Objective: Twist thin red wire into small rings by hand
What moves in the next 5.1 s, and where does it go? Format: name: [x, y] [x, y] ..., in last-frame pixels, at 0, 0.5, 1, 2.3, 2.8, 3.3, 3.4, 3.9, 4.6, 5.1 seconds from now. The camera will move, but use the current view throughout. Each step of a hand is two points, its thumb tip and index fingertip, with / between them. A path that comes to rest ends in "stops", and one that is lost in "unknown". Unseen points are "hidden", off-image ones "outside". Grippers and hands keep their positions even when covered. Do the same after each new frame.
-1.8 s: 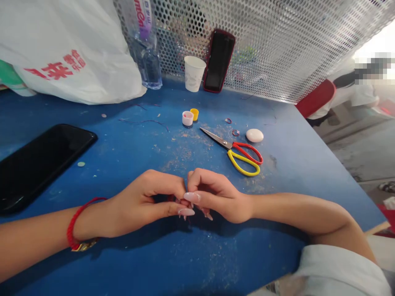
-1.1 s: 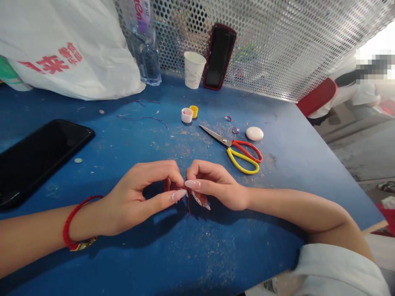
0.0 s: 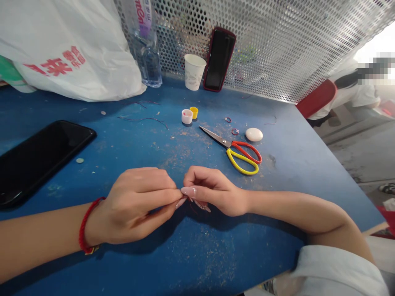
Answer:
left hand: [178, 194]/[183, 204] [177, 197]/[179, 208] [176, 200]/[180, 213] [179, 195]/[182, 204] stops
right hand: [179, 194]/[191, 195] [175, 199]/[192, 197] [173, 202]/[195, 209] [178, 186]/[197, 205] [177, 189]/[197, 205] stops

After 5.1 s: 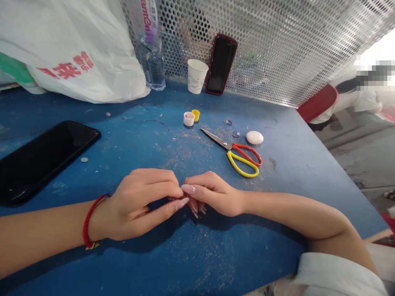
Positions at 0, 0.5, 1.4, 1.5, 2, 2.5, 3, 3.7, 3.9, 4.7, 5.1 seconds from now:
thin red wire: [189, 200] [189, 200] [189, 199] [189, 199] [190, 201] [192, 203] [192, 197] [194, 200] [193, 196] [186, 185] [185, 185]
left hand: [181, 196]/[182, 204] [181, 196]/[182, 204] [179, 195]/[183, 202] [179, 195]/[183, 202] [178, 192]/[183, 199] [180, 192]/[182, 200] [182, 189]/[185, 197] [186, 195]/[187, 201] [184, 189]/[185, 196] [185, 185]/[181, 192] [183, 177]/[180, 187]
right hand: [179, 190]/[197, 206] [179, 189]/[196, 207] [180, 188]/[197, 206] [180, 189]/[197, 207] [183, 182]/[197, 195] [180, 190]/[190, 194] [181, 185]/[192, 190] [180, 192]/[191, 191] [179, 189]/[190, 187] [181, 191]/[186, 187] [181, 191]/[179, 177]

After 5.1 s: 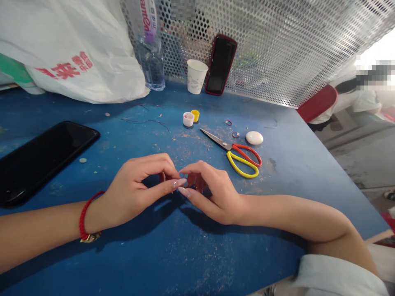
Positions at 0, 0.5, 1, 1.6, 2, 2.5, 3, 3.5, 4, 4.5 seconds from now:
right hand: [180, 192]/[179, 177] [184, 190]/[176, 181] [186, 185]/[185, 190] [181, 183]/[183, 183] [182, 182]/[182, 182] [182, 182]/[181, 185] [182, 181]/[180, 185] [181, 182]/[179, 187] [182, 181]/[183, 183] [182, 180]/[183, 184]

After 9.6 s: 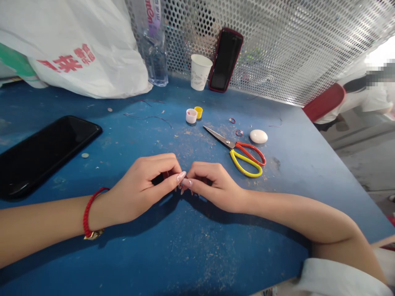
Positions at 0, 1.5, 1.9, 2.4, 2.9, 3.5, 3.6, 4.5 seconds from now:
right hand: [178, 182]/[184, 194] [180, 182]/[183, 195] [178, 183]/[183, 196] [179, 181]/[185, 192] [179, 182]/[187, 181] [180, 190]/[189, 185] [180, 191]/[189, 186] [182, 195]/[191, 185]

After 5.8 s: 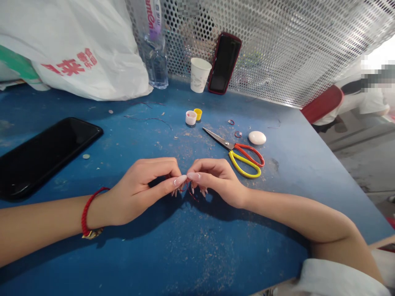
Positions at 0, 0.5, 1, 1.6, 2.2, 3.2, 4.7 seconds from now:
thin red wire: [190, 191] [190, 191] [189, 195] [190, 204] [189, 207] [185, 212] [186, 203]
left hand: [182, 175]/[176, 192] [182, 175]/[176, 193] [182, 180]/[175, 196] [183, 185]/[173, 200] [185, 187]/[170, 203] [189, 190]/[172, 206] [183, 182]/[172, 199]
right hand: [185, 175]/[187, 183] [184, 177]/[189, 182] [178, 189]/[185, 192] [177, 197]/[187, 197] [184, 195]/[191, 200] [185, 199]/[192, 203] [182, 193]/[187, 196]

